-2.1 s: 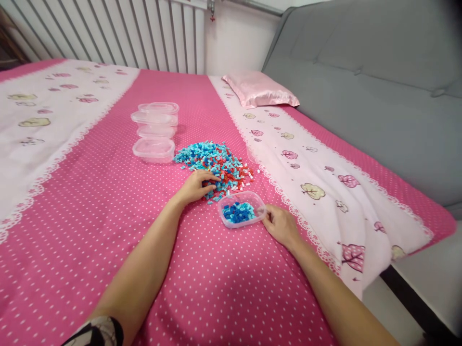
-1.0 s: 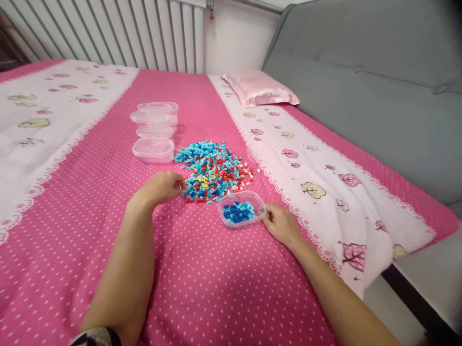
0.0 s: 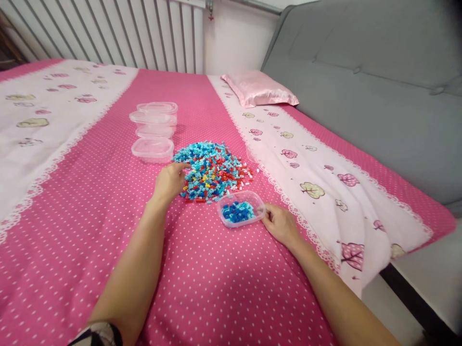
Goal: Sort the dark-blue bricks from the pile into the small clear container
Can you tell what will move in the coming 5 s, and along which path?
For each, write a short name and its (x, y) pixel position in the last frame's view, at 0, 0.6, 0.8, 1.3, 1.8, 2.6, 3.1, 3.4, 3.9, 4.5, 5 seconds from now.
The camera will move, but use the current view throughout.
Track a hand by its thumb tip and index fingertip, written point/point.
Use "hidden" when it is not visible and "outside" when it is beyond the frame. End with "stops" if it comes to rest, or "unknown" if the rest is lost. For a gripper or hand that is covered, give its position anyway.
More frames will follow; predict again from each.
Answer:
left hand: (183, 172)/(190, 167) (194, 179)/(196, 176) (192, 178)/(195, 174) (187, 165)/(186, 161) (201, 173)/(199, 169) (202, 179)/(203, 174) (203, 177)/(201, 176) (188, 165)/(184, 167) (193, 169)/(196, 166) (193, 179)/(197, 174) (194, 177)/(195, 175)

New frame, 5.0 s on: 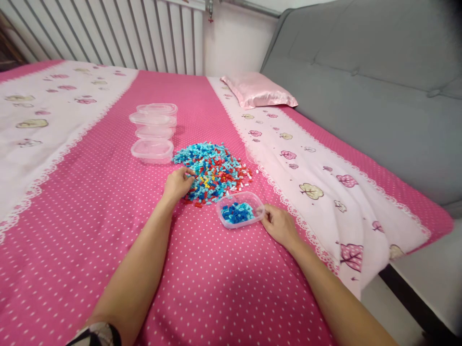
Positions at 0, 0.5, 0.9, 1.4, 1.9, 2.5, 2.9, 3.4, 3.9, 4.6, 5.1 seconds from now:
left hand: (193, 178)/(194, 176) (185, 169)/(188, 168) (186, 167)/(194, 168) (201, 186)/(203, 183) (204, 187)/(206, 182) (206, 187)/(204, 185) (198, 173)/(193, 171) (187, 165)/(191, 166) (195, 189)/(199, 186) (196, 190)/(200, 189) (200, 178)/(201, 180)

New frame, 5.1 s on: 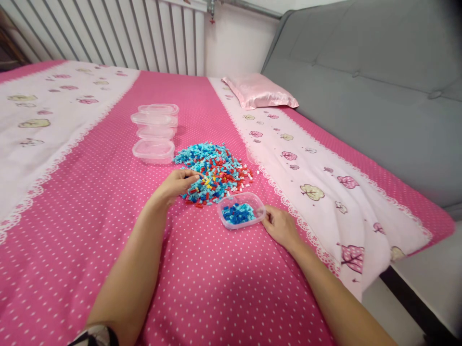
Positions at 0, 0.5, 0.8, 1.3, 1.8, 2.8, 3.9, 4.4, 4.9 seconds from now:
left hand: (201, 179)/(202, 180) (181, 168)/(186, 166) (195, 172)/(194, 175) (195, 192)/(199, 185) (194, 190)/(197, 184) (200, 176)/(193, 177) (196, 196)/(196, 195) (191, 204)/(194, 203) (201, 184)/(197, 183)

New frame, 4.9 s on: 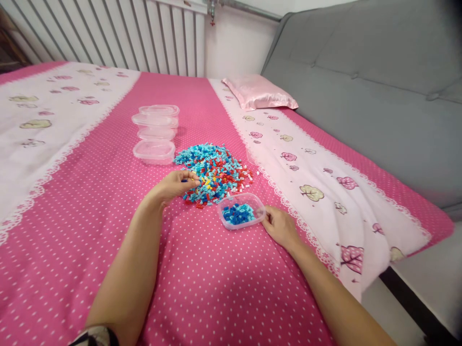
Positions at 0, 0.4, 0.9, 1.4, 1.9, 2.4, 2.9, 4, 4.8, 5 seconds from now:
left hand: (202, 185)/(198, 184) (191, 171)/(192, 168) (202, 178)/(202, 180) (201, 198)/(205, 196) (201, 195)/(207, 195) (201, 196)/(204, 194) (208, 182)/(205, 180) (210, 189)/(205, 192) (204, 202)/(205, 202) (203, 201)/(205, 202)

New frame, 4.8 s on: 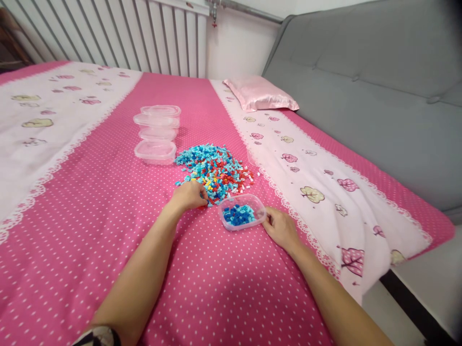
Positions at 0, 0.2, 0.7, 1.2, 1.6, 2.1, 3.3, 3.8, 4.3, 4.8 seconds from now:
handful of dark-blue bricks: hidden hidden hidden (191, 181) (187, 182) hidden (197, 178) (200, 184) (207, 184) (206, 185)
left hand: (204, 202)/(206, 203) (204, 202)/(205, 203) (207, 186)/(199, 191) (194, 175)/(197, 171) (198, 167)/(199, 170) (214, 188)/(217, 184) (216, 177)/(212, 176) (207, 173)/(209, 172) (220, 182)/(221, 180) (218, 189)/(220, 185)

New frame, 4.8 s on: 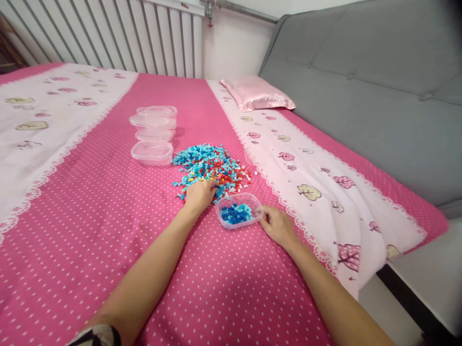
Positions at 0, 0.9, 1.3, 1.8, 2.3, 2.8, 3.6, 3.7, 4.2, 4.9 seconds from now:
handful of dark-blue bricks: (204, 185) (202, 187) (211, 187) (230, 202) (233, 211) stops
small dark-blue brick: hidden hidden hidden hidden hidden hidden (211, 192) (211, 189) (209, 175) hidden
left hand: (216, 188)/(217, 185) (211, 177)/(209, 178) (208, 171)/(219, 172) (226, 174)/(250, 183) (215, 168)/(219, 168) (213, 197)/(220, 196) (209, 195)/(213, 194) (209, 192)/(212, 191) (208, 178)/(209, 171) (217, 197)/(220, 194)

